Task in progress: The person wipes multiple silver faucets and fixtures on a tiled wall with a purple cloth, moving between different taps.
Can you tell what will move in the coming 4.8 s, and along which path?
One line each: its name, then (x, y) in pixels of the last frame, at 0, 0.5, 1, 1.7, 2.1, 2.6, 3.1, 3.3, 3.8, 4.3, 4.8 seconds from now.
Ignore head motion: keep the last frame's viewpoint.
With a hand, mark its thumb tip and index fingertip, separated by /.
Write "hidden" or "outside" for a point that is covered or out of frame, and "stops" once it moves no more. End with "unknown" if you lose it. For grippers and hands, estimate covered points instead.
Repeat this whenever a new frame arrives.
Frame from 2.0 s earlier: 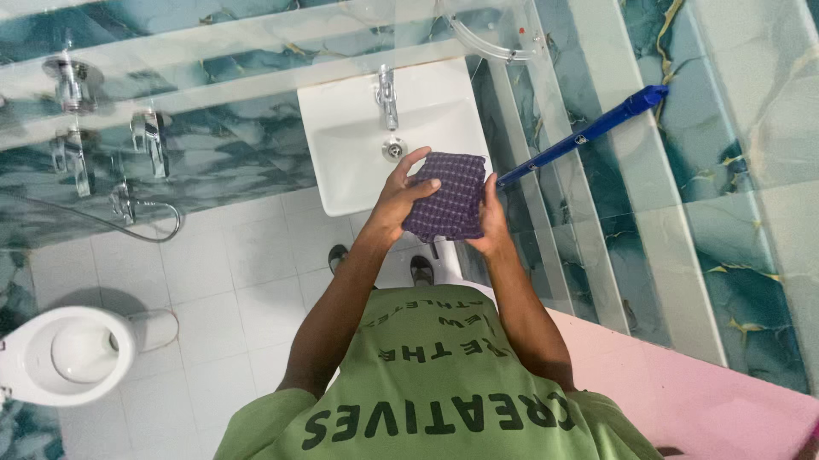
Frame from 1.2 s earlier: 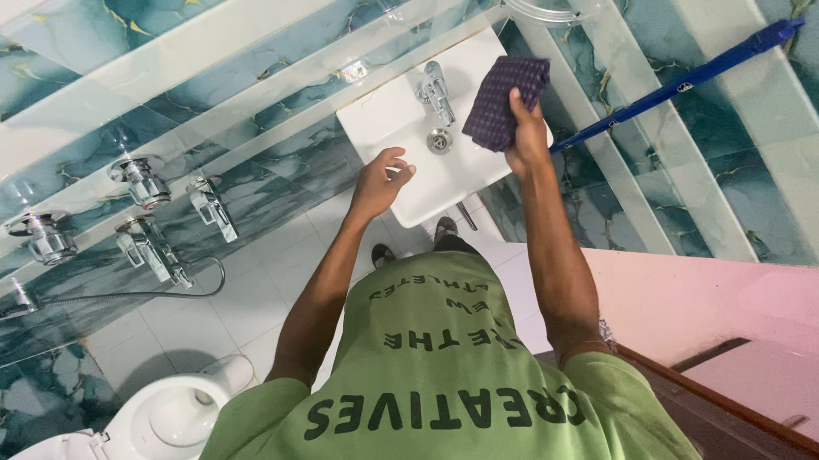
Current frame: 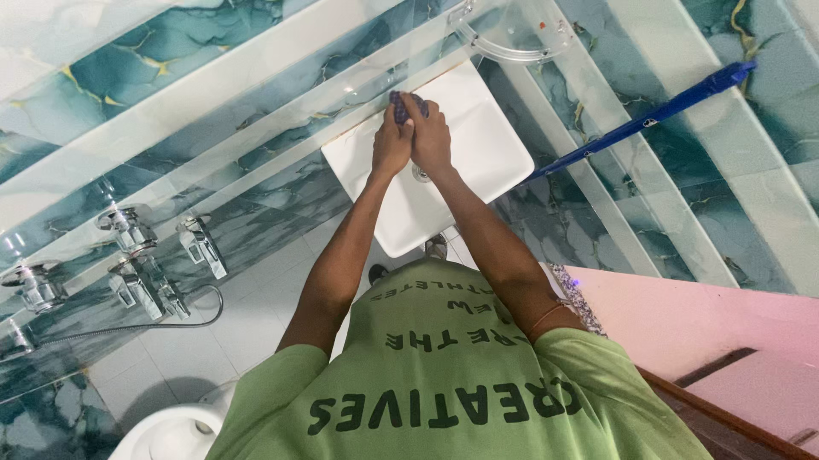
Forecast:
purple checked cloth: (404, 107) (415, 124) (438, 129) (405, 118) (407, 117) (412, 120) (431, 146) (438, 164) (413, 151) (405, 127) (408, 123)
left hand: (411, 119)/(396, 101) (407, 141)/(395, 128) (395, 129)/(390, 123) (389, 125)/(387, 130) (397, 103)/(378, 93) (406, 115)/(399, 103) (406, 117)/(404, 99) (406, 127)/(397, 102) (408, 143)/(397, 143) (405, 126)/(400, 124) (424, 123)/(397, 120)
right hand: (408, 121)/(405, 91) (409, 147)/(406, 117) (434, 140)/(449, 105) (391, 129)/(403, 103) (400, 125)/(405, 102) (404, 132)/(412, 99) (424, 162)/(443, 134) (438, 187)/(445, 160) (409, 162)/(425, 125) (408, 131)/(424, 102) (411, 126)/(417, 112)

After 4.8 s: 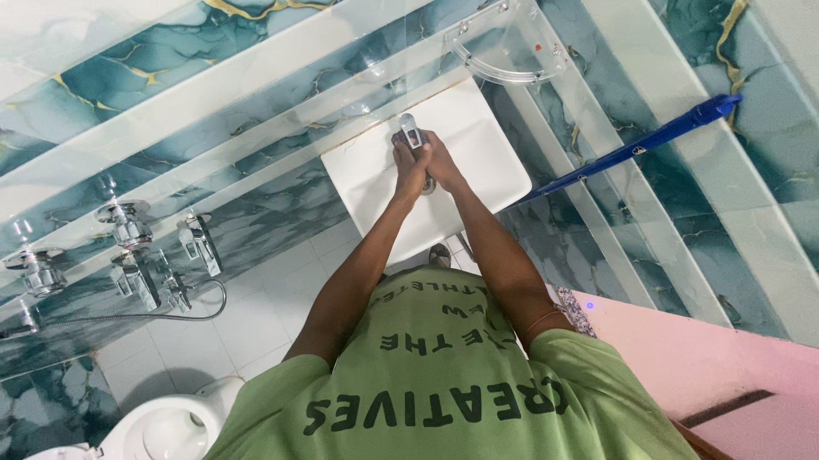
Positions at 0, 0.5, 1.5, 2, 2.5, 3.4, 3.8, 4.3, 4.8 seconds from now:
purple checked cloth: (409, 142) (413, 146) (433, 161) (420, 151) (424, 153) (406, 111) (404, 105) (413, 139) (403, 121)
left hand: (425, 143)/(399, 139) (414, 147)/(417, 144) (448, 173)/(442, 170) (444, 153)/(403, 148) (452, 167)/(404, 153) (407, 124)/(387, 108) (408, 117)/(391, 100) (418, 161)/(401, 142) (401, 134)/(398, 128)
right hand: (412, 145)/(419, 132) (408, 150)/(425, 137) (428, 175)/(445, 144) (423, 153)/(418, 152) (431, 153)/(420, 151) (409, 115)/(422, 87) (410, 104)/(417, 105) (417, 148)/(428, 134) (402, 126)/(414, 107)

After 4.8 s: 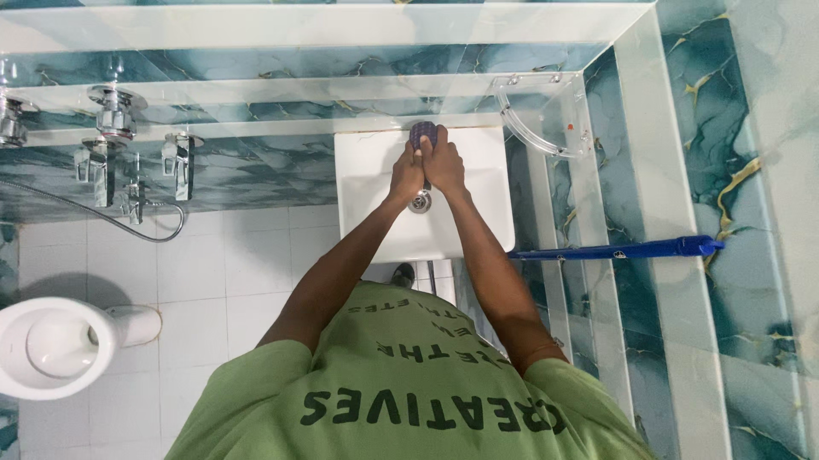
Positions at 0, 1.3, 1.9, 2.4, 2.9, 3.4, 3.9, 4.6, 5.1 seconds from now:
purple checked cloth: (424, 134) (480, 168) (451, 138) (454, 145) (440, 148) (443, 142) (432, 144) (428, 125) (428, 150)
left hand: (418, 146)/(416, 138) (441, 126)/(438, 118) (440, 134)/(444, 112) (442, 118)/(436, 125) (428, 120)/(430, 121) (421, 136)/(428, 144) (418, 105)/(424, 122) (418, 137)/(417, 127) (416, 178)/(414, 160)
right hand: (423, 138)/(439, 125) (506, 163)/(473, 164) (465, 126)/(454, 143) (434, 122)/(429, 125) (450, 133)/(437, 130) (447, 116)/(427, 127) (444, 132)/(433, 123) (431, 124)/(426, 107) (439, 183)/(428, 163)

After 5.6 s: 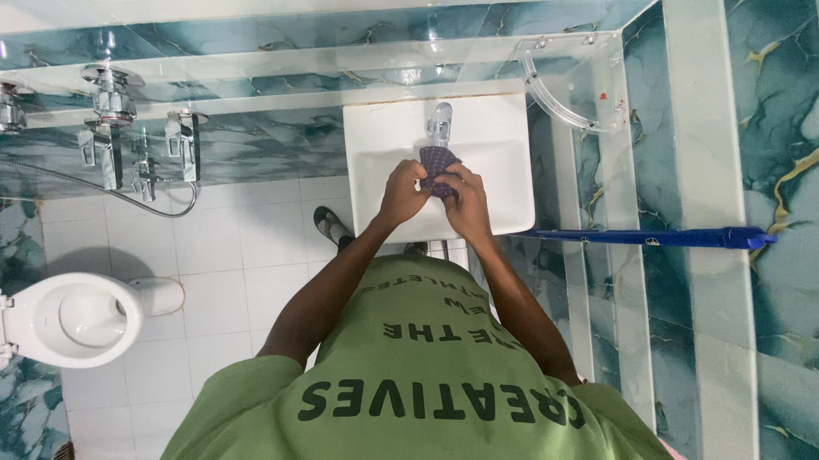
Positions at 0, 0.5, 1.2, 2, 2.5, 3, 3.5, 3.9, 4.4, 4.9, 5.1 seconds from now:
purple checked cloth: (438, 169) (460, 134) (444, 166) (446, 142) (440, 134) (447, 145) (445, 199) (462, 154) (438, 104) (445, 111) (440, 111)
left hand: (427, 188)/(422, 174) (446, 156)/(447, 108) (432, 194)/(436, 156) (436, 151)/(422, 110) (438, 145)/(431, 96) (446, 162)/(421, 121) (440, 214)/(432, 193) (450, 160)/(428, 161) (428, 99)/(417, 119) (442, 75)/(427, 107) (431, 89)/(420, 111)
right hand: (450, 201)/(439, 180) (475, 152)/(473, 119) (450, 200)/(444, 158) (454, 155)/(455, 114) (455, 138)/(453, 103) (453, 141)/(449, 115) (455, 205)/(447, 185) (469, 165)/(467, 139) (444, 99)/(445, 102) (448, 113)/(442, 128) (450, 98)/(438, 109)

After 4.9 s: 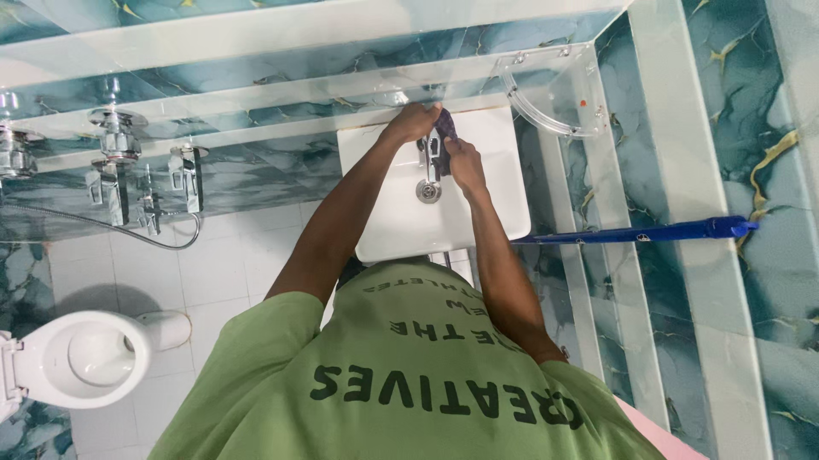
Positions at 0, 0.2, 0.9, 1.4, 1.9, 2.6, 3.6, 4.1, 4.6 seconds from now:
purple checked cloth: (444, 135) (439, 136) (437, 137) (440, 134) (438, 117) (438, 182) (427, 159) (435, 155) (438, 176)
left hand: (439, 101)/(425, 132) (429, 115)/(419, 136) (434, 111)/(421, 137) (427, 108)/(418, 138) (428, 117)/(428, 152) (435, 184)/(422, 205) (417, 147)/(402, 145) (418, 144)/(415, 133) (425, 164)/(426, 172)
right hand: (447, 138)/(442, 152) (449, 124)/(437, 134) (448, 116)/(442, 140) (449, 109)/(435, 124) (438, 122)/(438, 113) (440, 212)/(441, 191) (440, 169)/(440, 149) (441, 160)/(442, 124) (441, 178)/(441, 154)

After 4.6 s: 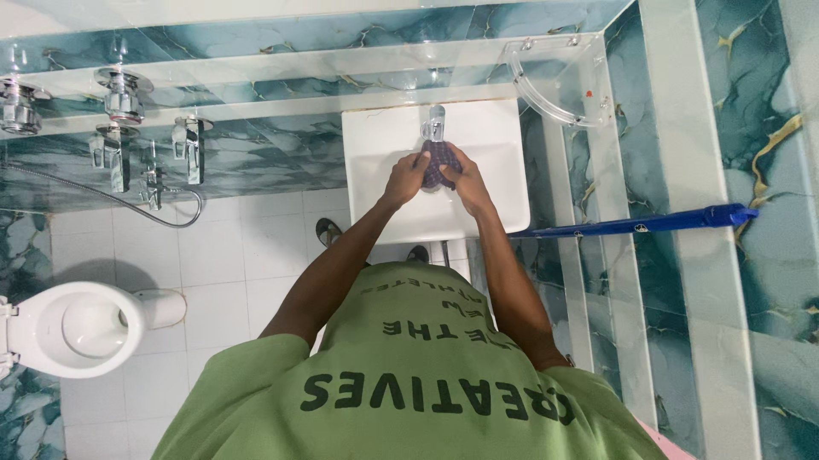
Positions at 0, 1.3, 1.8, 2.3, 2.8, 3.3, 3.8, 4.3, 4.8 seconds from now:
purple checked cloth: (439, 165) (455, 181) (433, 243) (377, 228) (363, 223) (338, 212) (339, 222) (328, 201) (327, 179)
left hand: (426, 152)/(427, 161) (443, 155)/(437, 161) (425, 212)/(416, 221) (371, 218)/(372, 205) (357, 215)/(353, 197) (328, 198)/(334, 172) (324, 222)/(319, 189) (300, 222)/(298, 166) (286, 193)/(251, 117)
right hand: (442, 167)/(443, 143) (462, 159)/(450, 158) (437, 218)/(431, 221) (382, 215)/(382, 204) (380, 211)/(375, 204) (370, 203)/(362, 194) (359, 210)/(355, 191) (363, 212)/(364, 173) (385, 212)/(392, 195)

